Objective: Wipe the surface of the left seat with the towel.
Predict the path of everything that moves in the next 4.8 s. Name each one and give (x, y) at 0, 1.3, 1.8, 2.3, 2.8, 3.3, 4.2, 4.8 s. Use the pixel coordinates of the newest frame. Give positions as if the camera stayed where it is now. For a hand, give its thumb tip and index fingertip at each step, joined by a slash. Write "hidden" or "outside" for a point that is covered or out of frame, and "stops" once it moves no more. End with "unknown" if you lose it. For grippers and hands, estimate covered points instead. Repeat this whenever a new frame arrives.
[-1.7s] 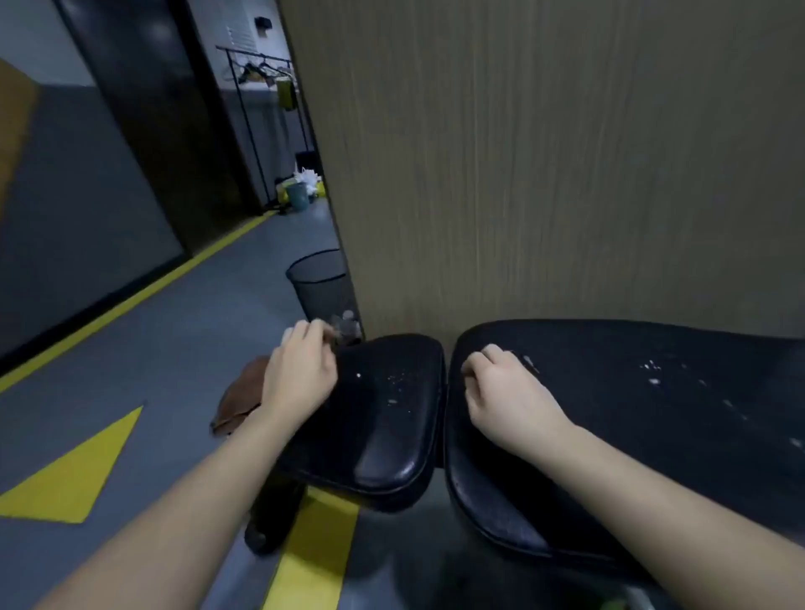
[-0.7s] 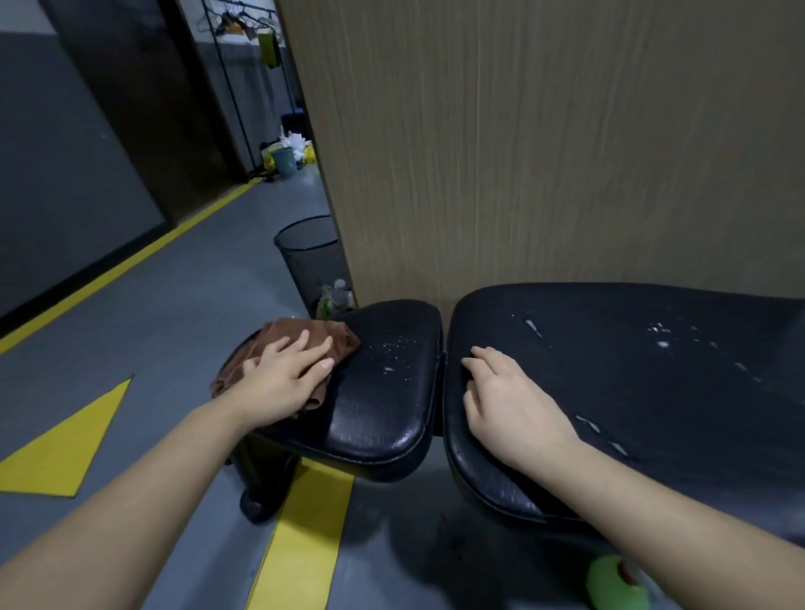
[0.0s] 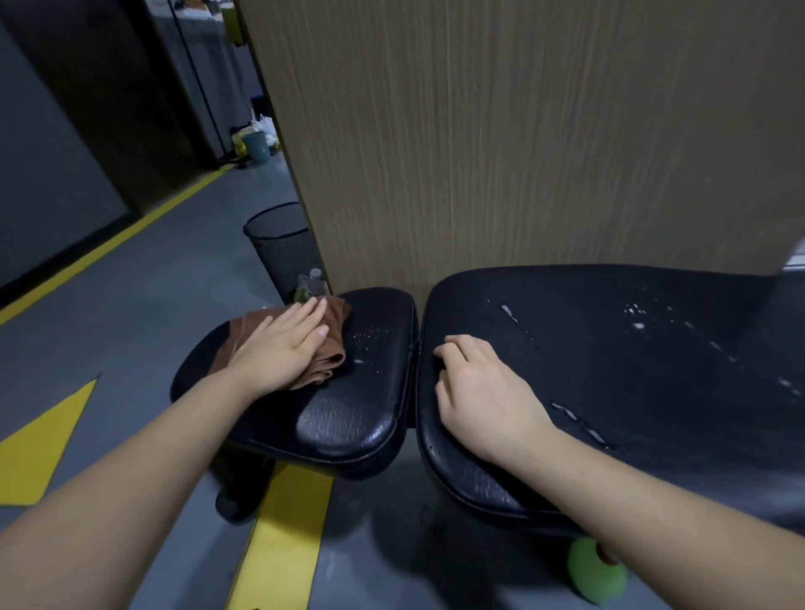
brown towel: (287, 340) (313, 369) (332, 321) (340, 363) (324, 321) (337, 376) (260, 341) (318, 386)
left hand: (323, 326)/(323, 300) (370, 362)/(366, 320) (383, 310)/(385, 281) (393, 367)/(402, 322) (376, 306)/(371, 281) (393, 375)/(398, 326) (311, 320)/(303, 296) (387, 393)/(380, 335)
right hand: (445, 374)/(441, 356) (446, 374)/(440, 344) (444, 371)/(438, 340) (439, 377)/(441, 334) (449, 376)/(442, 334) (444, 381)/(442, 338) (445, 379)/(441, 335) (440, 383)/(438, 341)

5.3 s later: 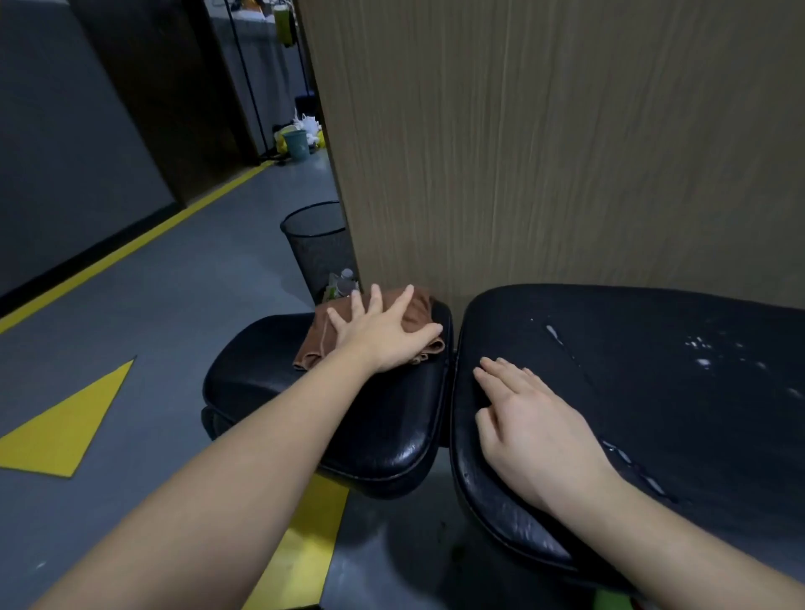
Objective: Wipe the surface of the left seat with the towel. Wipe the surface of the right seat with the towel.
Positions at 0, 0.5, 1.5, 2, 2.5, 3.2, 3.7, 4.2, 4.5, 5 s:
brown towel: (370, 327) (306, 361) (291, 357) (517, 392) (544, 294) (549, 350) (540, 276) (549, 369) (517, 320) (611, 379)
left hand: (442, 324)/(411, 285) (353, 351)/(330, 338) (332, 380)/(294, 355) (498, 433)/(521, 359) (547, 302)/(543, 274) (540, 373)/(551, 329) (547, 292)/(543, 265) (533, 396)/(560, 353) (508, 337)/(518, 302) (589, 407)/(623, 354)
right hand: (484, 402)/(473, 356) (486, 401)/(478, 358) (496, 415)/(484, 374) (730, 458)/(699, 412) (710, 463)/(681, 413) (728, 468)/(681, 410) (724, 464)/(679, 410) (716, 468)/(684, 414) (715, 467)/(680, 418) (710, 460)/(681, 409)

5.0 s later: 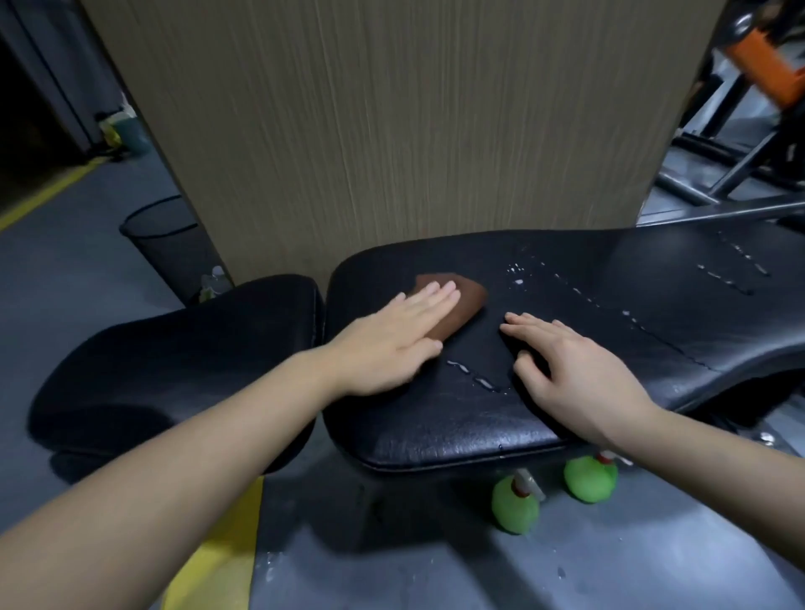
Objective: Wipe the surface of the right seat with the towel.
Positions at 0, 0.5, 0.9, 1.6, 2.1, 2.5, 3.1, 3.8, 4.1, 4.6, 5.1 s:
brown towel: (447, 308) (390, 279) (469, 349) (435, 314) (472, 405) (355, 351) (476, 358) (538, 379) (528, 352) (468, 270) (486, 335)
left hand: (433, 336)/(453, 286) (381, 306)/(396, 266) (451, 397)/(479, 329) (366, 296)/(352, 267) (368, 295)/(354, 267) (346, 280)/(334, 260) (350, 288)/(343, 267) (361, 283)/(343, 267) (404, 277)/(383, 246) (406, 281)/(387, 255) (405, 275)/(384, 256)
right hand: (520, 353)/(500, 320) (522, 355)/(503, 325) (572, 323)/(535, 301) (415, 300)/(434, 261) (491, 423)/(467, 336) (327, 392)/(354, 323) (471, 369)/(477, 308) (572, 398)/(530, 317) (527, 374)/(516, 306) (460, 274)/(473, 236) (494, 352)/(472, 293)

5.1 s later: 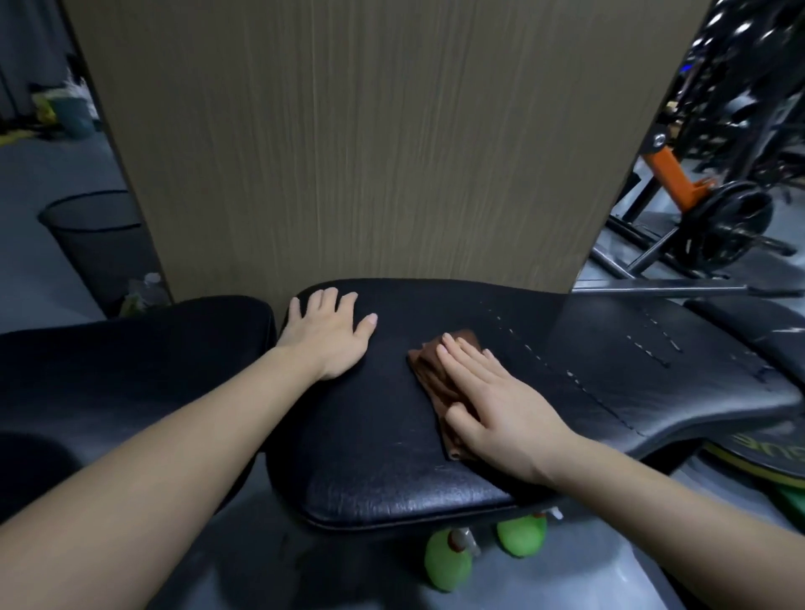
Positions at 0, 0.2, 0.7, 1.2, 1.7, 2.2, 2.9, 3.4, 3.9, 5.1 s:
brown towel: (448, 385) (410, 353) (434, 308) (432, 401) (493, 271) (448, 348) (479, 296) (473, 376) (509, 298) (545, 365)
right hand: (456, 403)/(437, 341) (414, 361)/(407, 313) (430, 310)/(440, 279) (440, 413)/(432, 348) (445, 278)/(487, 265) (439, 356)/(450, 314) (467, 292)/(489, 275) (469, 386)/(475, 332) (497, 297)/(518, 274) (547, 374)/(546, 332)

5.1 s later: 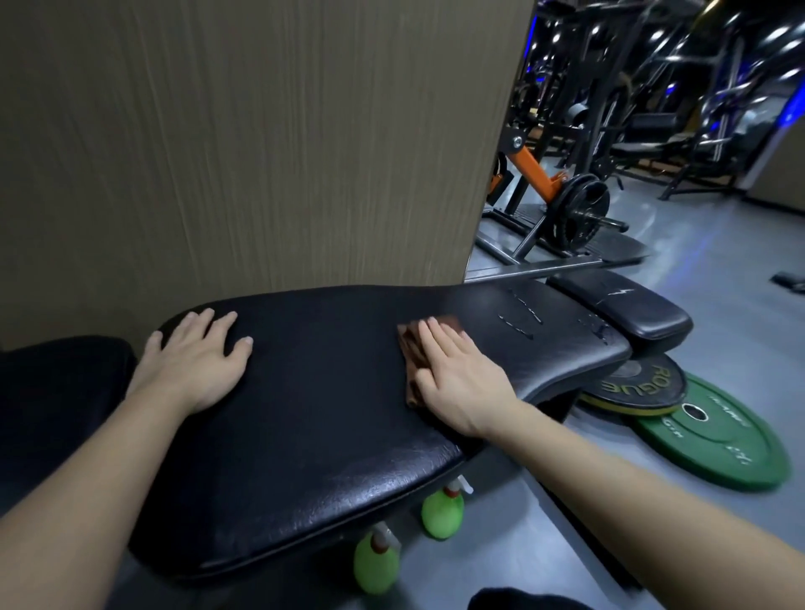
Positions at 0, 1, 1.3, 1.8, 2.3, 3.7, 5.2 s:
brown towel: (425, 355) (343, 409) (451, 357) (327, 425) (382, 312) (428, 380) (417, 350)
left hand: (245, 334)/(229, 310) (243, 335)/(229, 308) (242, 336)/(228, 309) (244, 335)/(229, 308) (241, 336)/(228, 309) (356, 349)/(350, 317) (353, 348)/(350, 315)
right hand: (425, 363)/(425, 323) (356, 431)/(328, 369) (456, 361)/(454, 321) (355, 442)/(316, 382) (374, 324)/(377, 297) (449, 417)/(417, 368) (428, 378)/(411, 327)

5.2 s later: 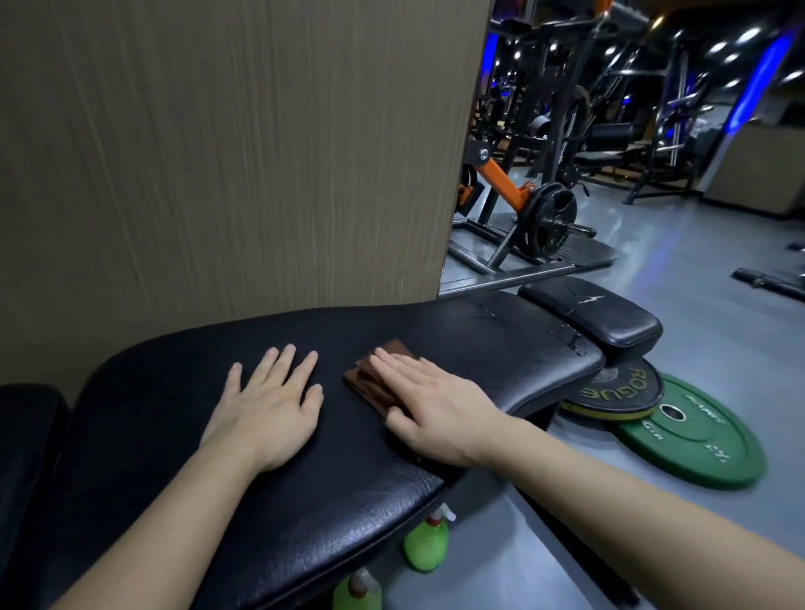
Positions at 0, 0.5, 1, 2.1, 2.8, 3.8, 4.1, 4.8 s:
brown towel: (381, 377) (405, 313) (370, 413) (457, 363) (455, 294) (461, 308) (472, 287) (473, 325)
left hand: (314, 380)/(310, 343) (316, 379)/(305, 341) (301, 382)/(298, 340) (310, 380)/(306, 346) (362, 365)/(348, 333) stops
right hand: (394, 407)/(374, 352) (404, 326)/(406, 297) (405, 441)/(364, 387) (460, 385)/(456, 336) (450, 300)/(458, 287) (458, 317)/(467, 294) (459, 294)/(477, 284) (465, 338)/(485, 305)

